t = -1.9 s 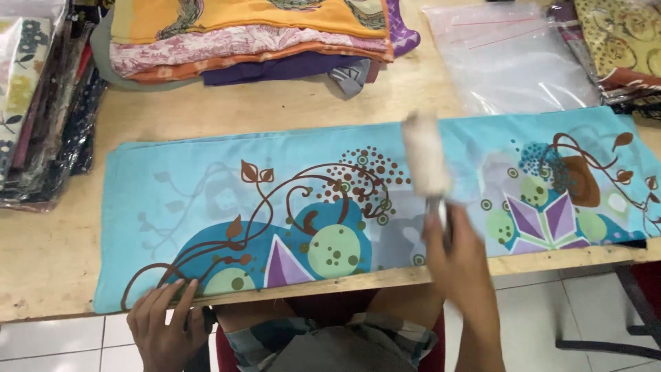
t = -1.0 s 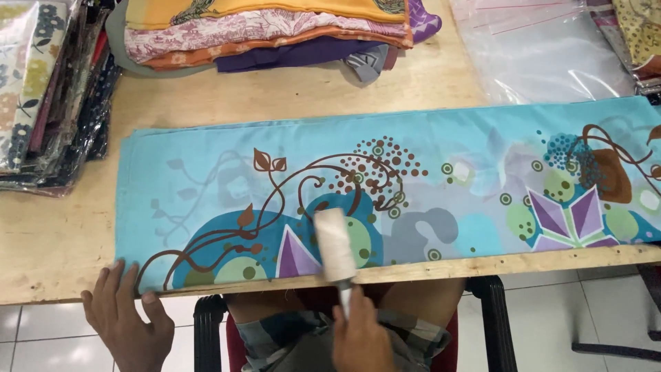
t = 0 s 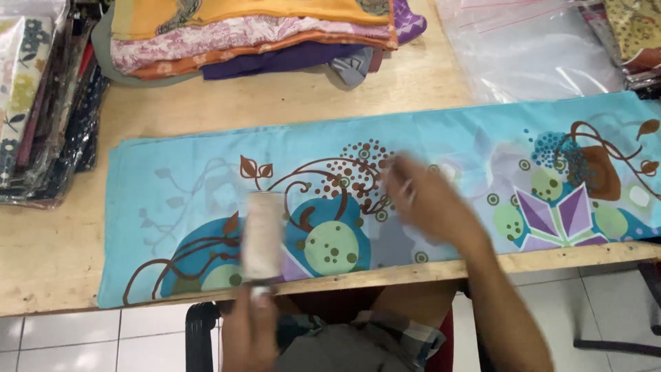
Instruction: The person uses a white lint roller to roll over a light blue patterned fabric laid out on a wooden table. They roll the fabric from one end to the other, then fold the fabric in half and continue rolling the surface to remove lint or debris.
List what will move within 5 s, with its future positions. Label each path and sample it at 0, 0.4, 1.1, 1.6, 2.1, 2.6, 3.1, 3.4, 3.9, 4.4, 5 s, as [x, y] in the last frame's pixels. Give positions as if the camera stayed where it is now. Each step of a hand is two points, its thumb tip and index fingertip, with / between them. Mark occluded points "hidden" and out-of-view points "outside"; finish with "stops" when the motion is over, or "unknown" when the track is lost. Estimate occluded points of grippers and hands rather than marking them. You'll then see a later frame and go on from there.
white lint roller: [262, 251] [375, 258] [212, 252] [159, 268] [271, 262] [146, 276] [152, 275] [392, 269] [326, 265] [164, 286] [246, 280]
left hand: [264, 295]/[280, 291] [368, 300]/[356, 290] [218, 294]/[201, 304] [179, 308]/[161, 316] [271, 308]/[261, 310] [155, 315]/[138, 327] [199, 274]/[190, 272] [375, 316]/[368, 305] [318, 309]/[312, 309] [172, 324]/[162, 339] [247, 322]/[239, 331]
right hand: [387, 188]/[383, 183] [407, 123]/[406, 95] stops

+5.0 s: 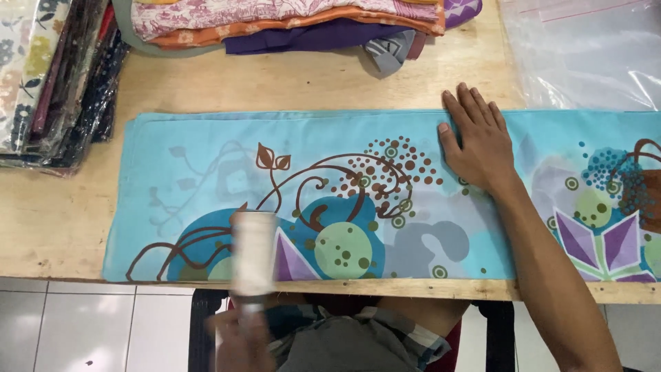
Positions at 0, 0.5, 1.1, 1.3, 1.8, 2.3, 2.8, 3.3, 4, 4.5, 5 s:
white lint roller: [252, 267] [195, 254] [192, 252] [311, 259] [285, 252] [191, 242] [102, 256] [388, 255] [389, 234] [288, 208] [139, 219]
left hand: [248, 310]/[241, 317] [198, 294]/[185, 305] [206, 299]/[191, 308] [300, 305]/[291, 303] [277, 299]/[270, 292] [191, 289]/[184, 296] [111, 299]/[104, 306] [363, 309]/[360, 287] [379, 284]/[365, 275] [287, 254]/[271, 253] [153, 255]/[137, 266]

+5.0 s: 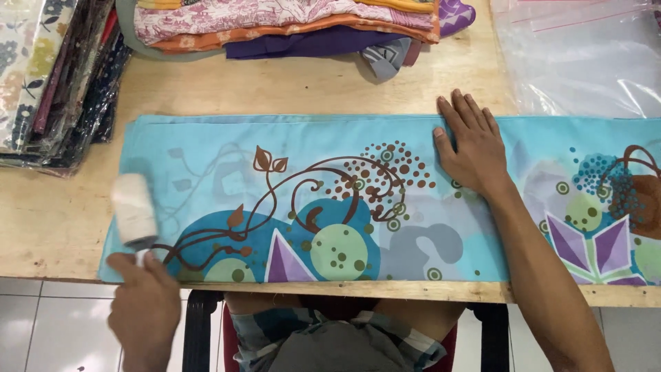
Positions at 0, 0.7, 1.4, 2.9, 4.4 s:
white lint roller: [136, 220] [375, 191] [297, 141] [345, 186] [153, 153]
left hand: [150, 256]/[133, 267] [355, 235]/[348, 229] [293, 182]/[279, 170] [337, 233]/[322, 224] [164, 196]/[150, 201]

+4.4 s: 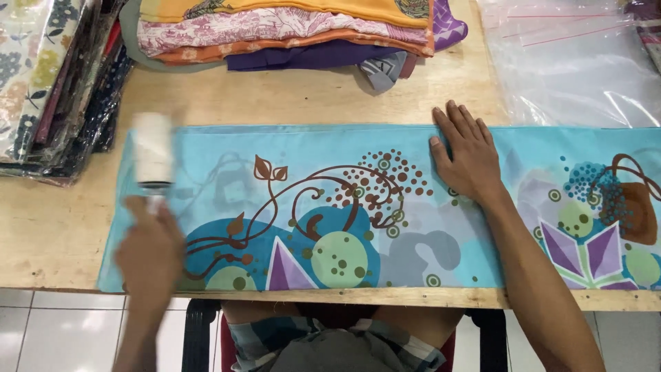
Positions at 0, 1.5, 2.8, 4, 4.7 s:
white lint roller: [154, 162] [133, 158] [198, 167] [331, 218] [137, 189]
left hand: [164, 205]/[149, 210] [143, 194]/[124, 190] [201, 207]/[187, 201] [321, 265]/[307, 256] [146, 228]/[128, 227]

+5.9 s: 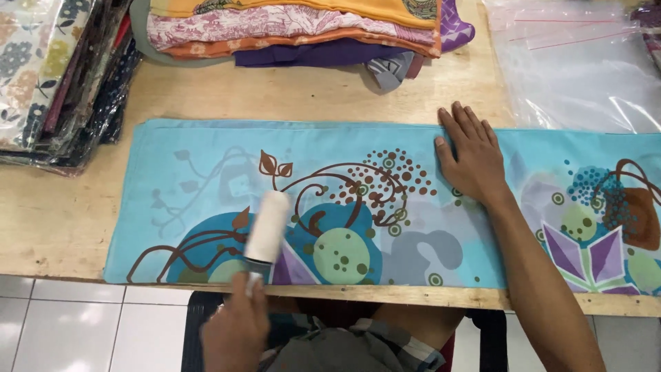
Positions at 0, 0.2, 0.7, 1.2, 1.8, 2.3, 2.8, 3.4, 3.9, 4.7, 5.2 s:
white lint roller: [264, 240] [198, 234] [112, 245] [332, 274] [241, 247] [63, 269] [255, 256] [146, 252] [147, 247] [216, 241] [116, 246]
left hand: [261, 285]/[255, 290] [201, 276]/[191, 286] [118, 282]/[104, 292] [315, 317]/[303, 314] [237, 292]/[227, 294] [78, 302]/[62, 317] [243, 298]/[234, 303] [146, 292]/[135, 300] [156, 291]/[145, 300] [213, 283]/[204, 289] [120, 282]/[103, 290]

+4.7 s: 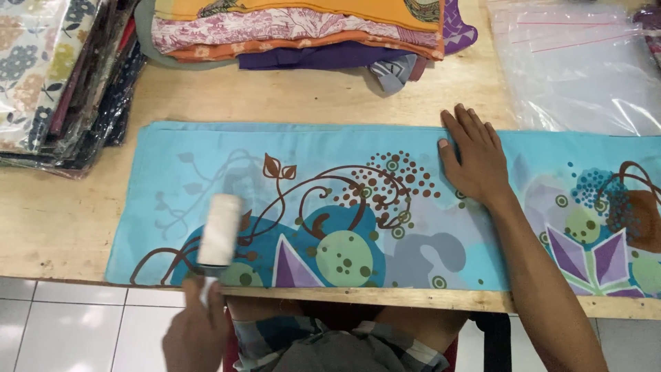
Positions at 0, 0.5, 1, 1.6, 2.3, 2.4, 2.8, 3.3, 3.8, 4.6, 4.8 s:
white lint roller: [218, 243] [119, 248] [319, 269] [263, 256] [110, 248] [130, 242] [375, 276] [320, 249] [227, 242] [265, 253] [367, 273]
left hand: [216, 285]/[206, 291] [123, 284]/[106, 292] [300, 308]/[289, 303] [252, 296]/[245, 300] [118, 285]/[104, 295] [144, 285]/[129, 294] [361, 316]/[350, 300] [308, 289]/[303, 295] [222, 283]/[213, 294] [264, 297]/[250, 303] [351, 312]/[335, 316]

